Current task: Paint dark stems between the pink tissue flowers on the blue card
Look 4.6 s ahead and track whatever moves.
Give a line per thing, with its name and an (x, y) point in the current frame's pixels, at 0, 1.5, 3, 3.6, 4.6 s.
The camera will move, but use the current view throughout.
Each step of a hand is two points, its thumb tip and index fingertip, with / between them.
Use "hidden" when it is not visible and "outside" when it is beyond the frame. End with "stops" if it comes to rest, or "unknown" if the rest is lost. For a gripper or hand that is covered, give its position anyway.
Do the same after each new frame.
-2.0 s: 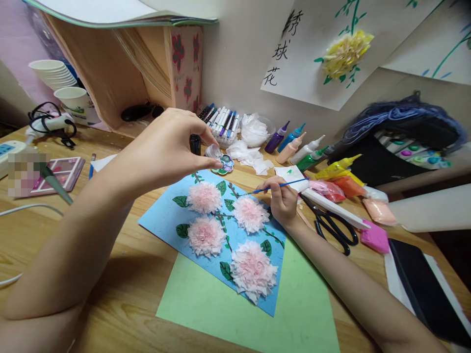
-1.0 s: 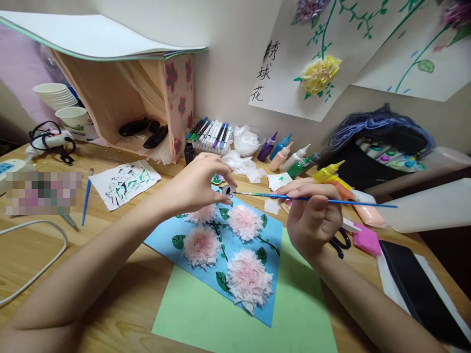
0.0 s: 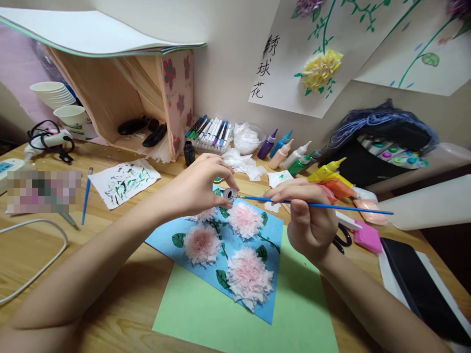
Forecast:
thin blue paintbrush: (313, 205) (252, 196) (254, 195) stops
small clear pot of dark paint: (229, 194) (217, 176) stops
left hand: (231, 206)/(236, 193) (222, 189)/(221, 175) stops
right hand: (297, 202)/(275, 201) (246, 197)/(240, 201) (249, 195)/(243, 200) stops

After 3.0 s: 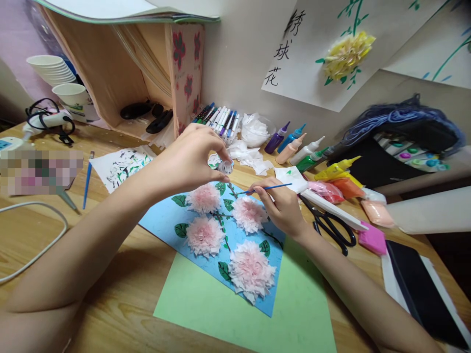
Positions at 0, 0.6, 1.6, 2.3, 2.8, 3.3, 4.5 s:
thin blue paintbrush: (262, 189) (262, 190) (264, 188) outside (403, 273) (387, 255) (326, 255)
small clear pot of dark paint: (225, 167) (226, 167) (225, 167) (272, 216) (275, 223) (263, 209) (258, 199)
left hand: (232, 181)/(229, 167) (232, 180)/(229, 166) (232, 181)/(228, 166) (283, 230)/(279, 216) (281, 233)/(279, 221) (268, 216)/(267, 207) (262, 206)/(262, 197)
right hand: (257, 188)/(250, 194) (256, 190)/(249, 194) (257, 188)/(250, 193) (470, 263)/(381, 245) (382, 270)/(340, 257) (390, 253)/(352, 244) (318, 255)/(299, 247)

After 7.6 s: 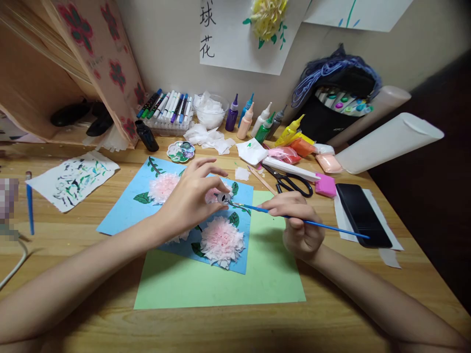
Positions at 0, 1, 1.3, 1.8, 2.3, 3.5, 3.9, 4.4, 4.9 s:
thin blue paintbrush: (299, 220) (290, 215) (285, 210) (285, 208) (284, 208) (292, 226) (284, 228) (291, 211) (288, 211)
right hand: (293, 223)/(269, 215) (288, 218)/(271, 215) (278, 211)/(264, 212) (279, 207)/(264, 210) (278, 208)/(264, 209) (290, 233)/(268, 222) (282, 234)/(262, 224) (286, 208)/(271, 210) (280, 210)/(267, 211)

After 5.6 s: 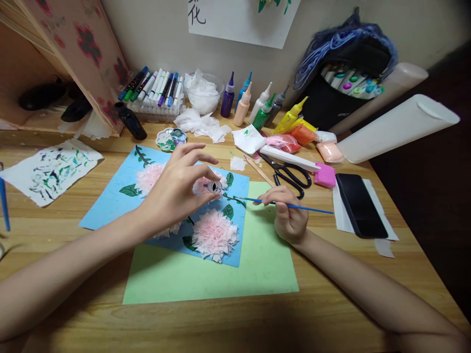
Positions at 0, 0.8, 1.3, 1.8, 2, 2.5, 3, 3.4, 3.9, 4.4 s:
thin blue paintbrush: (285, 205) (285, 201) (284, 205) (292, 232) (285, 229) (311, 202) (291, 201) (288, 201) (298, 199) (290, 201)
small clear pot of dark paint: (213, 186) (213, 186) (213, 186) (221, 199) (221, 201) (219, 194) (218, 193) stops
left hand: (217, 192)/(216, 184) (217, 191)/(215, 184) (217, 191)/(217, 184) (221, 201)/(223, 194) (218, 198)/(224, 195) (218, 197)/(220, 192) (218, 196)/(220, 190) stops
right hand: (277, 204)/(263, 204) (279, 199)/(264, 202) (275, 202)/(263, 205) (286, 239)/(264, 226) (280, 233)/(255, 222) (311, 200)/(288, 204) (286, 199)/(270, 203) (285, 198)/(269, 203) (294, 197)/(275, 201) (285, 199)/(270, 204)

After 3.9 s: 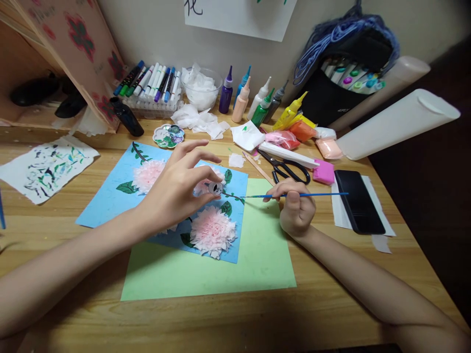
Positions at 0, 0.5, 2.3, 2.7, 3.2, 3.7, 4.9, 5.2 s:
thin blue paintbrush: (296, 195) (288, 197) (292, 217) (284, 217) (309, 207) (297, 204) (293, 207) (299, 208)
small clear pot of dark paint: (214, 187) (214, 187) (219, 197) (219, 197) (219, 196) (218, 193) stops
right hand: (292, 193)/(273, 198) (282, 195)/(267, 200) (288, 222)/(264, 213) (277, 222)/(258, 213) (308, 207)/(281, 203) (289, 203)/(273, 205) (285, 207)/(270, 208) (288, 207)/(274, 208)

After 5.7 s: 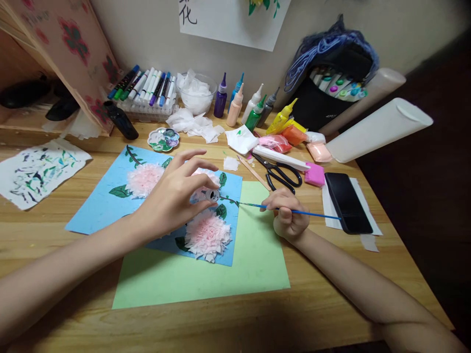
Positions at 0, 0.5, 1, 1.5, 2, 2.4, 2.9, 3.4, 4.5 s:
thin blue paintbrush: (290, 211) (288, 212) (288, 205) (290, 208) (298, 189) hidden (124, 229) (138, 229) (190, 202)
small clear pot of dark paint: (211, 195) (212, 194) (211, 194) (212, 194) (149, 182) (125, 206) (123, 217) (126, 219) (126, 211)
left hand: (213, 199)/(213, 192) (213, 199)/(213, 192) (213, 198)/(212, 192) (213, 198)/(212, 192) (161, 189)/(157, 176) (137, 210)/(133, 200) (136, 219)/(122, 214) (135, 218)/(125, 215) (137, 213)/(126, 205)
right hand: (281, 210)/(266, 210) (278, 210)/(265, 212) (279, 204)/(265, 207) (282, 206)/(269, 208) (297, 188)/(282, 186) unknown

